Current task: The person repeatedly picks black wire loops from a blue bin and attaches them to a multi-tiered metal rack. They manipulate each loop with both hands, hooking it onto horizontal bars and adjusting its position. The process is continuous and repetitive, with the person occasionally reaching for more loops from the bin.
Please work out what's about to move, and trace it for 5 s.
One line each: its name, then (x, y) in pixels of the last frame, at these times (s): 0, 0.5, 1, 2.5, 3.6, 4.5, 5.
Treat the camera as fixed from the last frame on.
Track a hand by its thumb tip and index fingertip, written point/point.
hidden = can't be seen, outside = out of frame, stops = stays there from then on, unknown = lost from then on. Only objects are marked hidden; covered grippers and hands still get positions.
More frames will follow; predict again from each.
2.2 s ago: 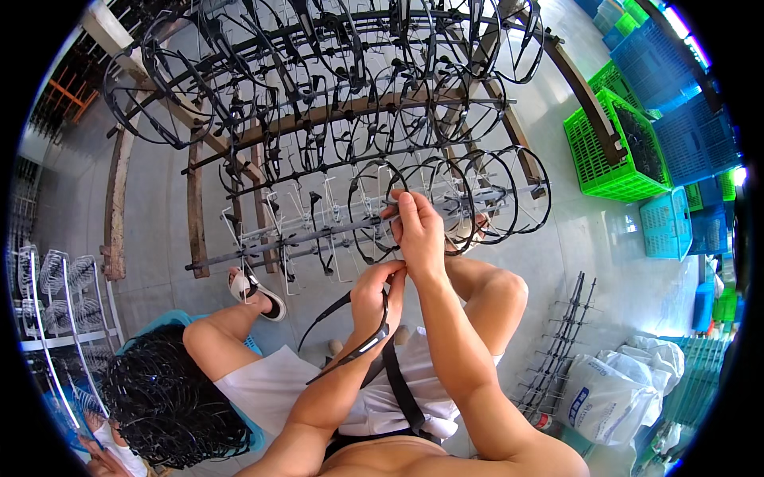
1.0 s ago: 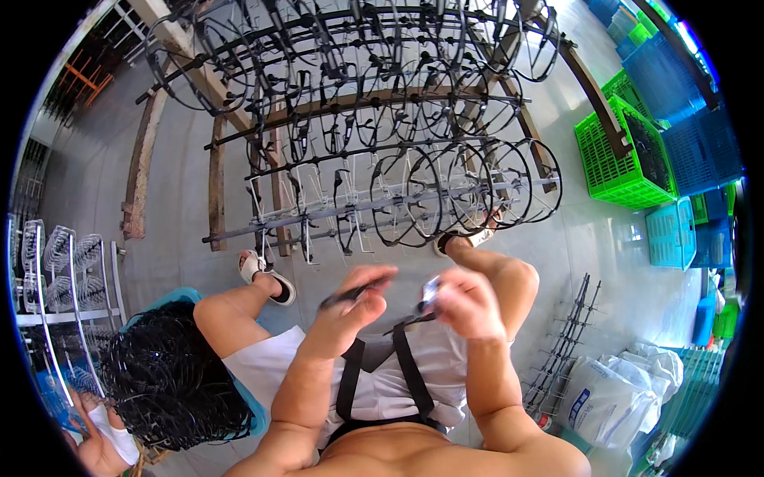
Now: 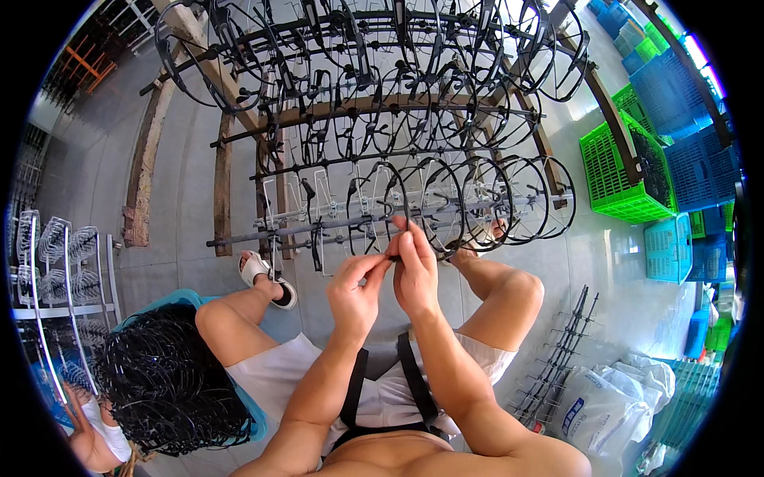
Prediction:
black plastic eyeglass-frame loop: (388, 212) (399, 230) hidden (399, 211) stops
black plastic eyeglass-frame loop: hidden hidden hidden (413, 271) (337, 220) (369, 218) (368, 218)
black plastic eyeglass-frame loop: hidden hidden hidden hidden (118, 412) (208, 341) (235, 331)
black plastic eyeglass-frame loop: hidden hidden hidden hidden (120, 426) (205, 384) (223, 375)
left hand: (384, 262)/(379, 254) (393, 269)/(391, 260) (173, 434)/(160, 443) (101, 436)/(101, 427) (123, 405)/(105, 389) (222, 347)/(216, 330) (233, 336)/(235, 320)
right hand: (405, 236)/(394, 219) (413, 256)/(413, 240) (208, 395)/(201, 386) (422, 264)/(408, 258) (333, 278)/(345, 237) (334, 276)/(345, 246) (327, 273)/(342, 250)

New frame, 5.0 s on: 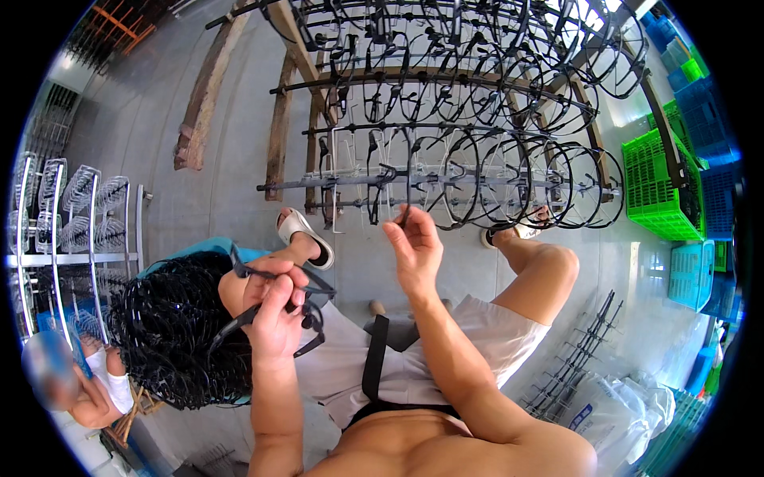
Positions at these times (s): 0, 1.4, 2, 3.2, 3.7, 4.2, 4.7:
gray rod with wire hooks: (444, 179) (444, 179) (444, 179) (499, 80) outside outside outside
black plastic eyeglass-frame loop: (427, 181) (410, 177) (410, 177) hidden hidden hidden hidden
black plastic eyeglass-frame loop: (284, 274) (352, 178) (347, 176) hidden hidden hidden hidden
black plastic eyeglass-frame loop: (263, 322) (297, 285) (268, 268) (52, 243) hidden hidden hidden
left hand: (281, 279)/(286, 263) (337, 227)/(335, 217) (328, 214)/(330, 207) unknown
right hand: (383, 228)/(400, 208) (349, 220)/(350, 203) (342, 211)/(343, 203) (707, 235)/(715, 221) unknown

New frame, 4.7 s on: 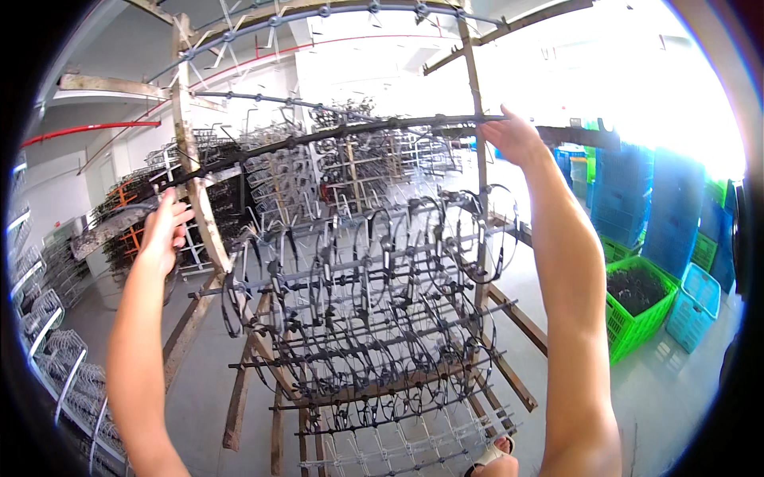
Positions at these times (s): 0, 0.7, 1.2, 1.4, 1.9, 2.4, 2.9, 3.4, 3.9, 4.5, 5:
black rod with wire hooks: (334, 131) (426, 230) (417, 464) (401, 459) (410, 453) (376, 457) stops
black plastic eyeglass-frame loop: (153, 227) (165, 355) outside outside outside outside outside outside (280, 458) (295, 465) (298, 468)
left hand: (171, 185)/(183, 204) (183, 294)/(222, 310) outside (301, 467)/(308, 475) (270, 470)/(285, 472) outside outside (251, 471)/(265, 467) (259, 472)/(261, 474) outside outside
right hand: (508, 105)/(490, 120) (710, 258)/(702, 244) (562, 403)/(560, 410) (537, 405)/(537, 415) (518, 398)/(518, 406) (496, 448)/(494, 453) outside outside (284, 451)/(285, 445) (294, 461)/(294, 461) (297, 461)/(296, 461)

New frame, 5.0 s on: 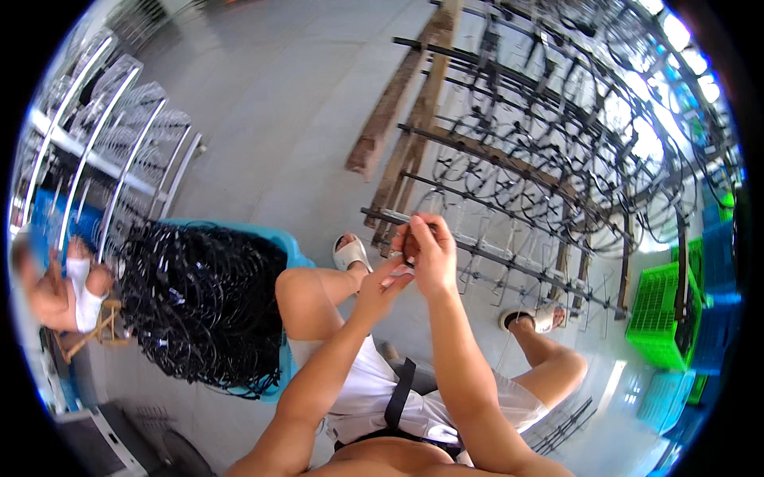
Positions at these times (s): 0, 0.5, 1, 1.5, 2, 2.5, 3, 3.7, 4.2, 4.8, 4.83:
black plastic eyeglass-frame loop: (418, 233) (428, 240) (430, 240) (433, 239) (436, 240) (430, 240) (420, 245) stops
left hand: (408, 276)/(406, 258) (429, 260)/(429, 259) (440, 273)/(430, 249) (434, 276)/(432, 258) (440, 273)/(437, 262) (441, 263)/(433, 264) (290, 308)/(270, 294) (156, 344)/(145, 335) (196, 387)/(175, 365) (207, 367)/(178, 357) (200, 370)/(173, 360)
right hand: (418, 219)/(414, 218) (432, 216)/(429, 218) (436, 208)/(435, 211) (440, 206)/(441, 211) (443, 209)/(443, 216) (441, 212)/(441, 218) (416, 249)/(442, 219) (203, 352)/(222, 316) (195, 326)/(205, 325) (190, 337)/(187, 330) (192, 333)/(189, 330)

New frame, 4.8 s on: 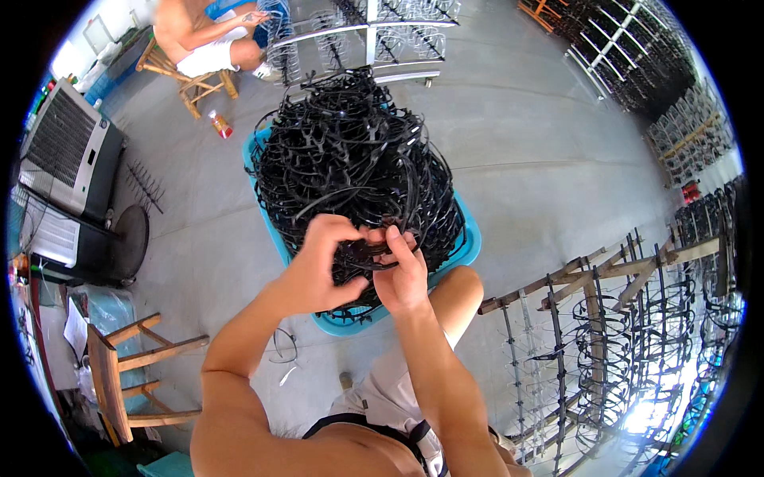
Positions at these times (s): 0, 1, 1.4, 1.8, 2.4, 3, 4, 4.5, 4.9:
bunch of black plastic loops: (365, 253) (509, 317) (462, 338) (483, 332) (532, 356) (494, 379) (506, 376) (505, 372) (509, 365)
black plastic eyeglass-frame loop: hidden hidden hidden (502, 377) (568, 439) (564, 367) (572, 368) (571, 368) (564, 374)
left hand: (354, 266)/(352, 234) (458, 410)/(477, 347) (452, 286)/(473, 296) (461, 272)/(489, 289) (524, 360)/(542, 322) (509, 401)/(523, 385) (525, 384)/(534, 379) (525, 381)/(533, 368) (530, 383)/(532, 373)
right hand: (390, 233)/(382, 224) (554, 325)/(540, 329) (500, 367)/(475, 368) (470, 381)/(486, 351) (538, 475)/(535, 467) (574, 360)/(568, 351) (575, 354)/(569, 348) (574, 358)/(571, 351) (573, 365)/(568, 357)

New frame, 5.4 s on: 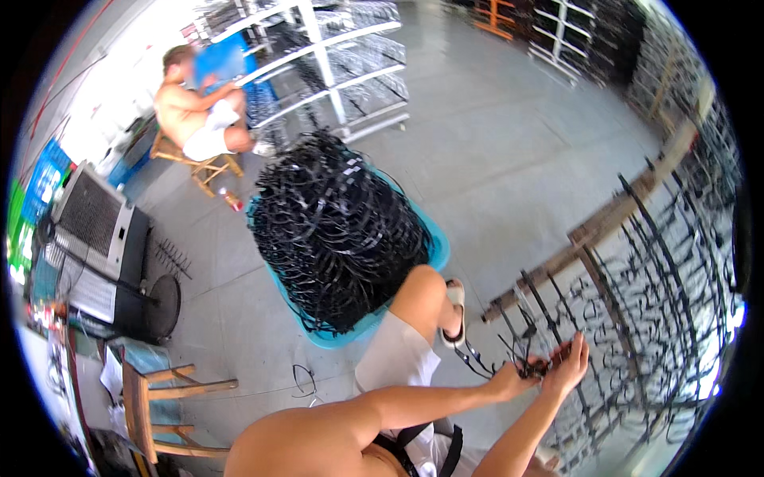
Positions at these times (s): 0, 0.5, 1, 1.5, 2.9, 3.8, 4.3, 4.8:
bunch of black plastic loops: (496, 353) (494, 353) (492, 352) (494, 350) (474, 403) (492, 397) (495, 389) (509, 381)
black plastic eyeglass-frame loop: (559, 355) (547, 361) (560, 347) (564, 344) (573, 349) stops
black plastic eyeglass-frame loop: hidden hidden hidden hidden (501, 410) (573, 370) stops
left hand: (541, 379)/(542, 364) (532, 376)/(535, 360) (523, 375)/(524, 363) (527, 370)/(529, 359) (494, 415)/(499, 412) (532, 402)/(539, 392) (529, 400)/(542, 383) (544, 398)/(540, 393)
right hand: (580, 336)/(575, 338) (578, 333)/(575, 331) (575, 334)/(571, 329) (565, 340)/(563, 335) (512, 409)/(508, 402) (581, 363)/(577, 361) (578, 367)/(576, 366) (583, 372)/(578, 370)

